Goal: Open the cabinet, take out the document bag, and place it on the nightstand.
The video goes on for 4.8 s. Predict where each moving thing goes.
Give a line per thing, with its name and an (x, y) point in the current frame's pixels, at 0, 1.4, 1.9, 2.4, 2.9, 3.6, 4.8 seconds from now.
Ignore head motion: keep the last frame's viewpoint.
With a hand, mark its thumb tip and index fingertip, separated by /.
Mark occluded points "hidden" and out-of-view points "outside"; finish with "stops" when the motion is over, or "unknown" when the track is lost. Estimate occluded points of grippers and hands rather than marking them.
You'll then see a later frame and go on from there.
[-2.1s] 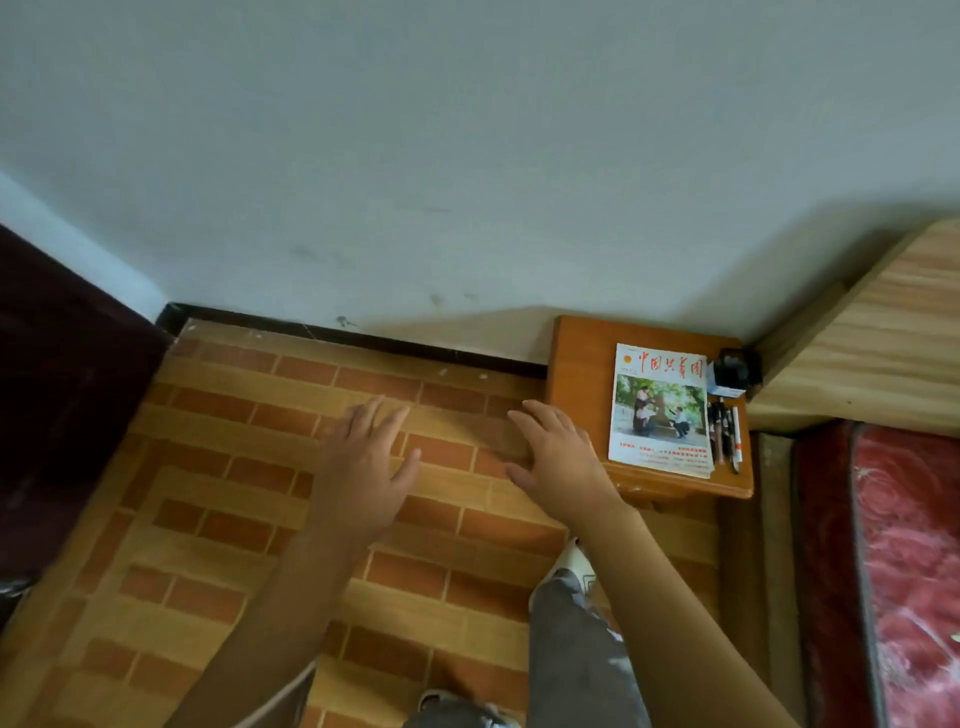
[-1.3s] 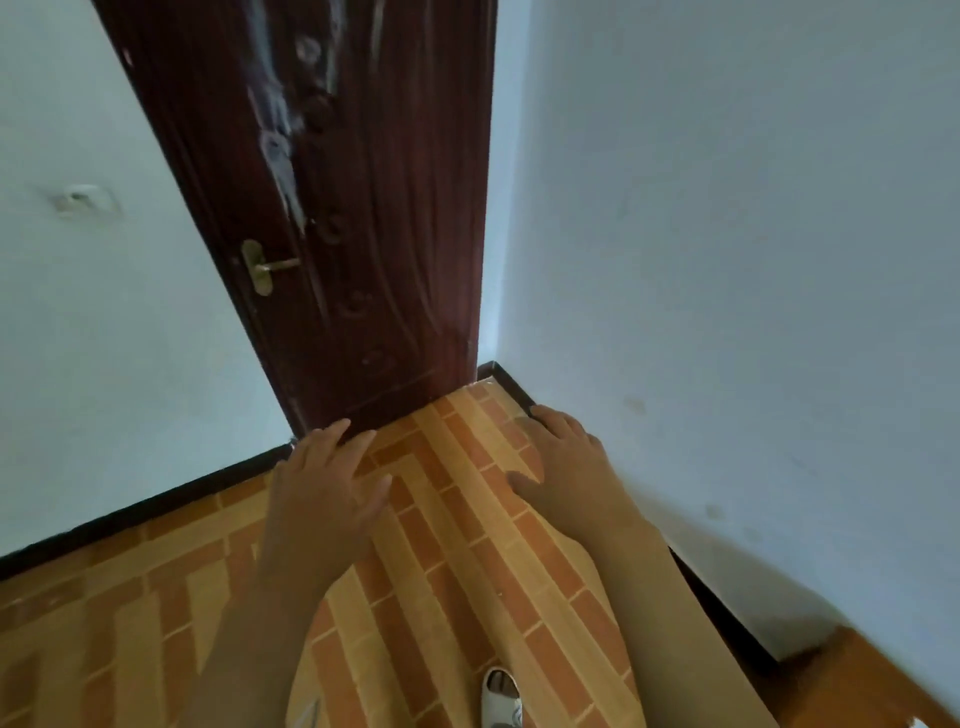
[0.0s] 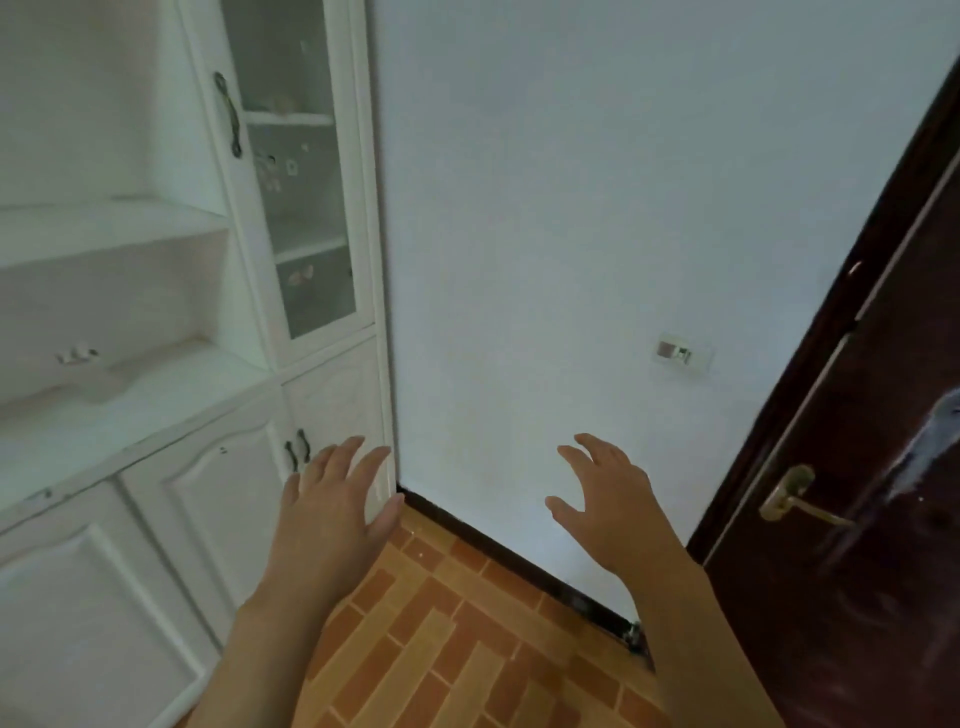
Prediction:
white-framed glass cabinet door: (285, 113) (285, 113) (285, 113) (263, 67) (266, 83) (290, 91) (343, 101)
left hand: (398, 496)/(383, 452) (203, 232)/(191, 217) (221, 195)/(210, 177) (225, 202)/(217, 177) (234, 206)/(223, 179) (264, 206)/(261, 181) (352, 208)/(354, 181)
right hand: (549, 491)/(562, 444) (273, 208)/(265, 179) (246, 172)/(235, 145) (247, 165)/(233, 137) (244, 169)/(234, 137) (281, 172)/(277, 147) (360, 161)/(361, 133)

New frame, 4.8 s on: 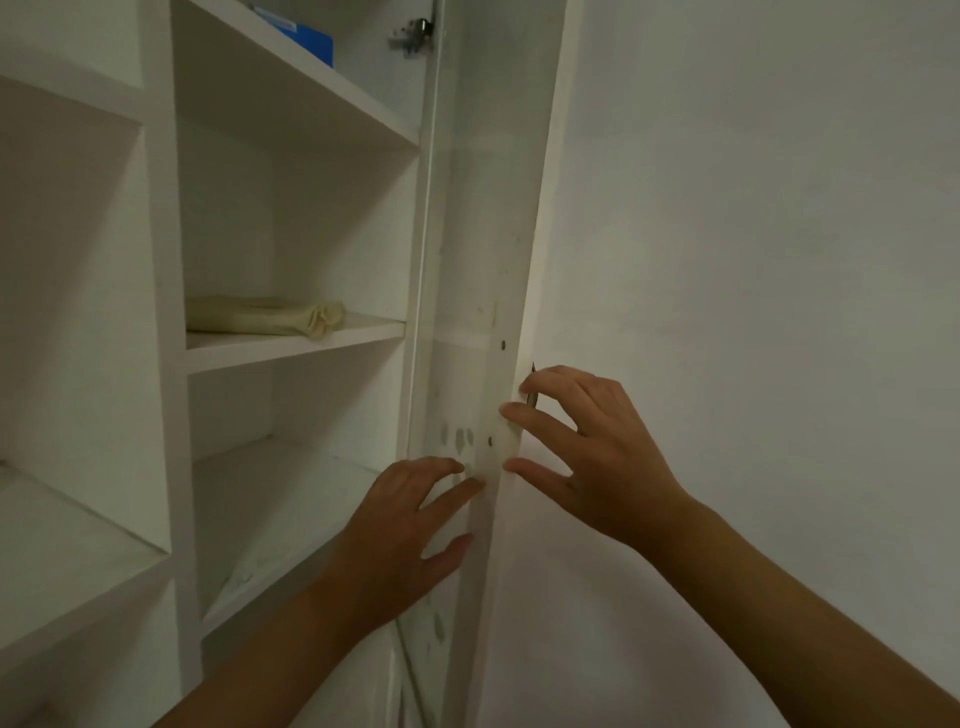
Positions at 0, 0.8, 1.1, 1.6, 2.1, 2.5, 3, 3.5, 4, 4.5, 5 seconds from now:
white-framed glass cabinet door: (468, 338) (529, 336) (536, 328) (535, 333) (526, 323) stops
cream document bag: (258, 317) (258, 317) (258, 317) (258, 317) (258, 317) (258, 317) (258, 317) (266, 309) (311, 307) (315, 313) (317, 315)
left hand: (471, 535)/(473, 478) (565, 496)/(568, 447) (577, 491)/(578, 443) (572, 488)/(571, 448) (521, 462)/(522, 426) (387, 457)/(390, 419) (274, 420)/(281, 371) (287, 375)/(288, 324) (326, 323)/(301, 287) (326, 327)/(302, 325) (327, 310)/(297, 306)
right hand: (512, 457)/(514, 404) (618, 436)/(623, 389) (626, 429)/(634, 379) (625, 429)/(633, 377) (599, 417)/(606, 372) (459, 417)/(464, 371) (317, 363)/(321, 299) (283, 348)/(276, 325) (366, 330)/(348, 330) (366, 305)/(359, 297) (353, 325)/(356, 319)

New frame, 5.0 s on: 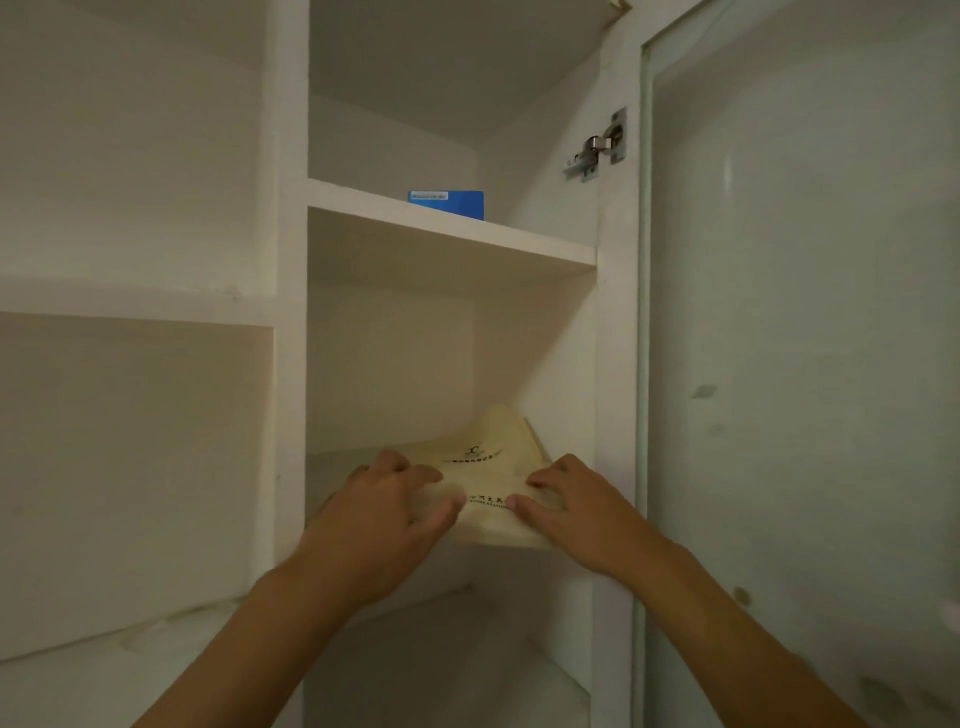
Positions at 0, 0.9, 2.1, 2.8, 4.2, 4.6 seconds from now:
cream document bag: (471, 482) (469, 501) (405, 712) hidden hidden hidden
left hand: (461, 489)/(445, 475) (457, 507)/(426, 468) outside unknown
right hand: (508, 497)/(526, 480) (505, 525)/(526, 469) outside/(508, 711) unknown

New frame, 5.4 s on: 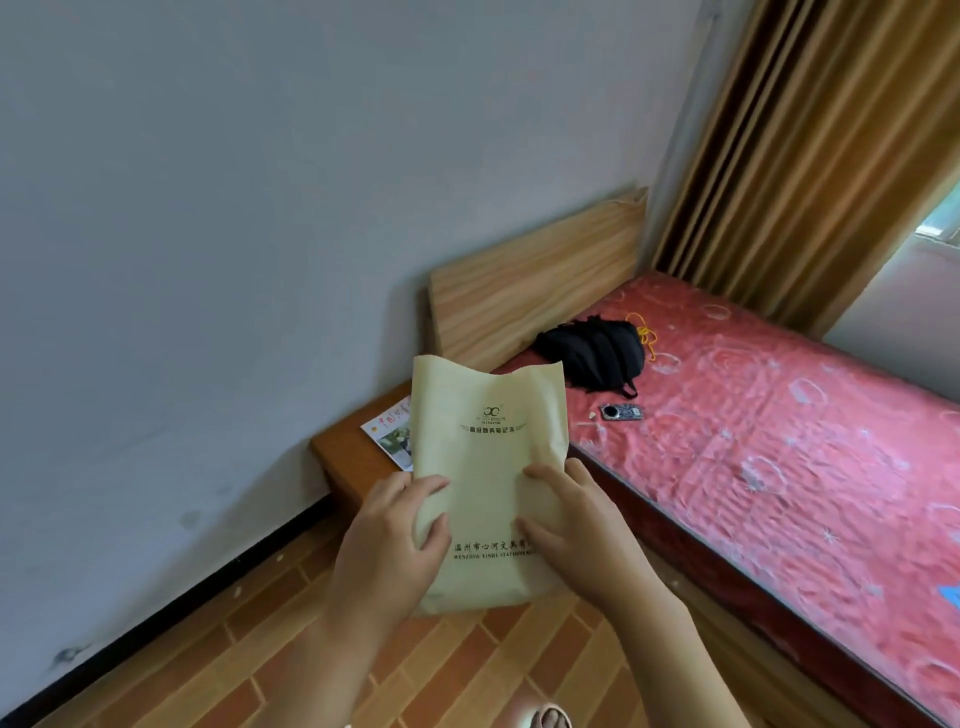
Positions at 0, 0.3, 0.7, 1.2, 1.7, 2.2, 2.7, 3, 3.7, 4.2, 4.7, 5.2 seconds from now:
cream document bag: (489, 483) (494, 397) (467, 356) (398, 332) (376, 342) (387, 385) (404, 408) stops
left hand: (444, 516)/(446, 480) (457, 435)/(455, 406) (435, 398)/(430, 376) (379, 372)/(374, 354) (371, 383)/(366, 370) (391, 433)/(384, 420) (406, 454)/(399, 441) (408, 460)/(402, 446) (411, 464)/(404, 448) (414, 465)/(407, 451) (399, 438)/(387, 429) (363, 402)/(343, 398)
right hand: (520, 515)/(525, 468) (516, 426)/(514, 393) (487, 384)/(477, 358) (425, 369)/(416, 346) (409, 377)/(402, 362) (416, 412)/(407, 402) (430, 430)/(420, 421) (441, 432)/(428, 421) (444, 434)/(433, 421) (442, 436)/(431, 424) (425, 418)/(417, 405) (397, 393)/(385, 379)

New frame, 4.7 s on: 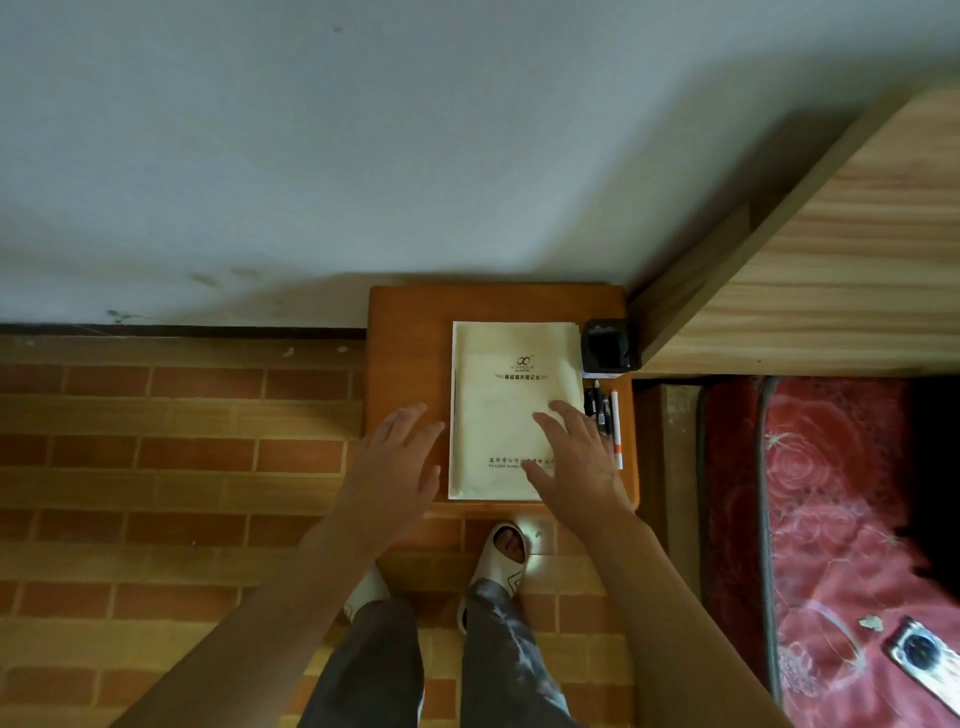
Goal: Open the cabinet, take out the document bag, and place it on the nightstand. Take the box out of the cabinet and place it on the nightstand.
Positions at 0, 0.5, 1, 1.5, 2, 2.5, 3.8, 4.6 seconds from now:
left hand: (439, 463)/(439, 419) (246, 512)/(236, 430) unknown
right hand: (522, 456)/(537, 406) (403, 501)/(426, 409) unknown

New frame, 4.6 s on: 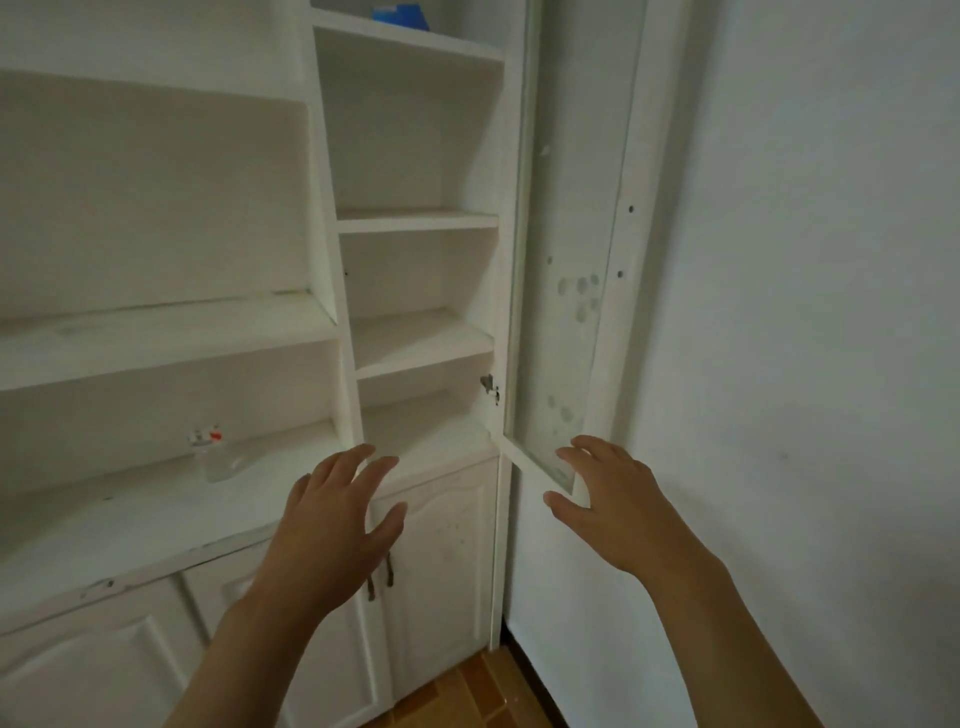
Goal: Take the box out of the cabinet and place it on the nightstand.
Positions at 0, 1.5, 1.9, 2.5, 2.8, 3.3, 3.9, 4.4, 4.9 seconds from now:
blue and white Anker box: (401, 17) (401, 17) (401, 17) (385, 7) (393, 12) (407, 15) (405, 15) (409, 16) (437, 33)
left hand: (404, 505)/(393, 456) (331, 126)/(334, 92) (344, 76)/(343, 38) (352, 73)/(343, 34) (352, 73)/(343, 34) (353, 75)/(344, 37) (354, 75)/(345, 41) (351, 72)/(344, 43) (352, 76)/(350, 53)
right hand: (548, 487)/(558, 446) (396, 112)/(399, 74) (387, 46)/(383, 7) (369, 6)/(363, 4) (377, 10)/(377, 21) (394, 3)/outside (413, 6)/(438, 17) (417, 17)/(452, 21) (442, 65)/(469, 33)

